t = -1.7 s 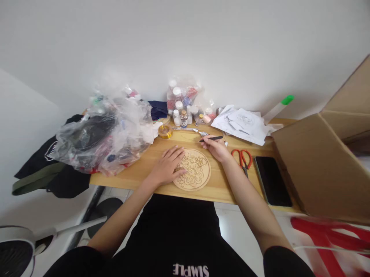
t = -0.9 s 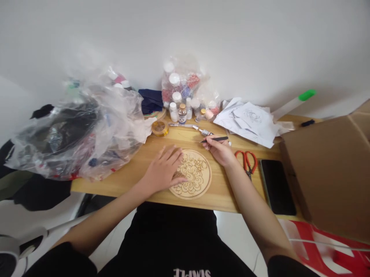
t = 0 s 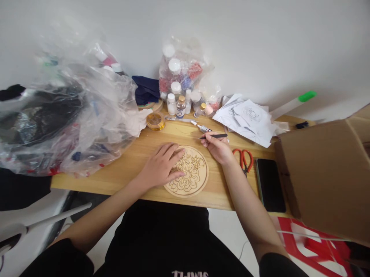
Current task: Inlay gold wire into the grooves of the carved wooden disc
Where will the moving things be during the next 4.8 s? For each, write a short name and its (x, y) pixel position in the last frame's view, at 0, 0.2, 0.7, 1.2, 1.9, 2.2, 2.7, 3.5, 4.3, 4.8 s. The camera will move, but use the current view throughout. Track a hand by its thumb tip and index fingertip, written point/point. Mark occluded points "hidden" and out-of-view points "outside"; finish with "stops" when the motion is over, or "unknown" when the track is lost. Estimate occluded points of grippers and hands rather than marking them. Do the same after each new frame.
left hand: (185, 173)/(184, 152) (185, 174)/(184, 153) (184, 172)/(183, 153) (183, 170)/(183, 152) (184, 173)/(184, 153) (184, 173)/(184, 154) (184, 174)/(185, 156) (161, 164)/(156, 173) (174, 146)/(172, 150) (179, 146)/(180, 146)

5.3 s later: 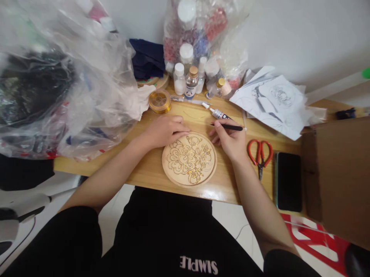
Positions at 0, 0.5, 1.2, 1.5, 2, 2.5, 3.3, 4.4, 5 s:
left hand: (188, 133)/(190, 133) (191, 134)/(190, 133) (184, 128)/(194, 126) (188, 130)/(189, 130) (186, 133)/(176, 134) (183, 136)/(173, 140) (188, 122)/(191, 121) (199, 127)/(199, 128) (206, 127)/(204, 128)
right hand: (214, 121)/(213, 125) (214, 121)/(213, 125) (221, 118)/(217, 122) (220, 118)/(216, 122) (220, 119)/(216, 122) (219, 119)/(215, 124) (223, 120)/(214, 126) (231, 125)/(214, 118) (214, 126)/(216, 121)

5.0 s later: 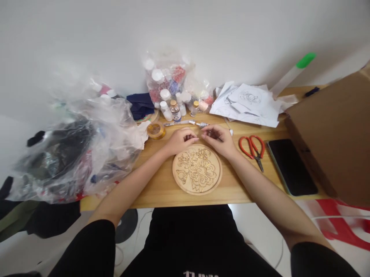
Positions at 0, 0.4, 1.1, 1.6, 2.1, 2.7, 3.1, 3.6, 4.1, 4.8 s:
left hand: (197, 139)/(196, 140) (195, 136)/(194, 137) (195, 135)/(197, 134) (191, 132)/(194, 132) (193, 136)/(196, 136) (196, 139)/(196, 142) stops
right hand: (201, 136)/(202, 132) (202, 134)/(203, 130) (199, 139)/(197, 138) (203, 135)/(202, 137) (201, 138)/(199, 137) (199, 141)/(197, 141) stops

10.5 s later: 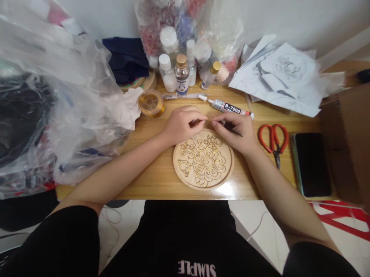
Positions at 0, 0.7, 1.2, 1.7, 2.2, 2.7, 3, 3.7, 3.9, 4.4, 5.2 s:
carved round wooden disc: (203, 158) (203, 158) (203, 158) (202, 158) (191, 156) (191, 156) (190, 156) (192, 160) stops
black tweezers: (230, 128) (230, 123) (230, 122) (225, 122) (223, 123) (224, 125) (221, 131) (216, 132) stops
thin gold wire piece: (210, 119) (209, 117) (210, 114) hidden hidden hidden hidden (200, 125) (199, 123) stops
left hand: (204, 120)/(207, 122) (202, 118)/(204, 119) (202, 116)/(206, 114) (175, 158)/(171, 163) (169, 141)/(171, 142) (172, 137)/(173, 137) (194, 126)/(196, 122) (195, 124)/(196, 126) stops
right hand: (212, 124)/(210, 125) (212, 120)/(208, 121) (213, 120)/(209, 122) (213, 122)/(209, 124) (212, 123)/(208, 125) (212, 123)/(206, 124) (208, 129)/(202, 128) (205, 125)/(201, 127) (203, 125)/(199, 126) (202, 129)/(198, 128) (202, 128)/(196, 127)

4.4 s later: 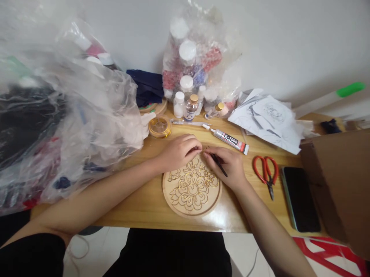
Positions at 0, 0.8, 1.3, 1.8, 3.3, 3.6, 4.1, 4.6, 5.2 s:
black tweezers: (218, 163) (216, 162) (214, 163) (206, 151) (208, 143) stops
thin gold wire piece: (203, 150) (203, 149) (202, 149) (196, 137) stops
left hand: (200, 149)/(200, 151) (199, 148)/(200, 151) (199, 148)/(199, 149) (195, 136)/(193, 138) (194, 140)/(200, 135) (194, 141)/(199, 135) (195, 141)/(200, 136) (195, 141)/(199, 136) (196, 139)/(196, 143)
right hand: (205, 156)/(201, 154) (206, 155)/(200, 153) (205, 155)/(200, 155) (198, 145)/(193, 141) (202, 141)/(199, 144) (204, 140)/(202, 146) stops

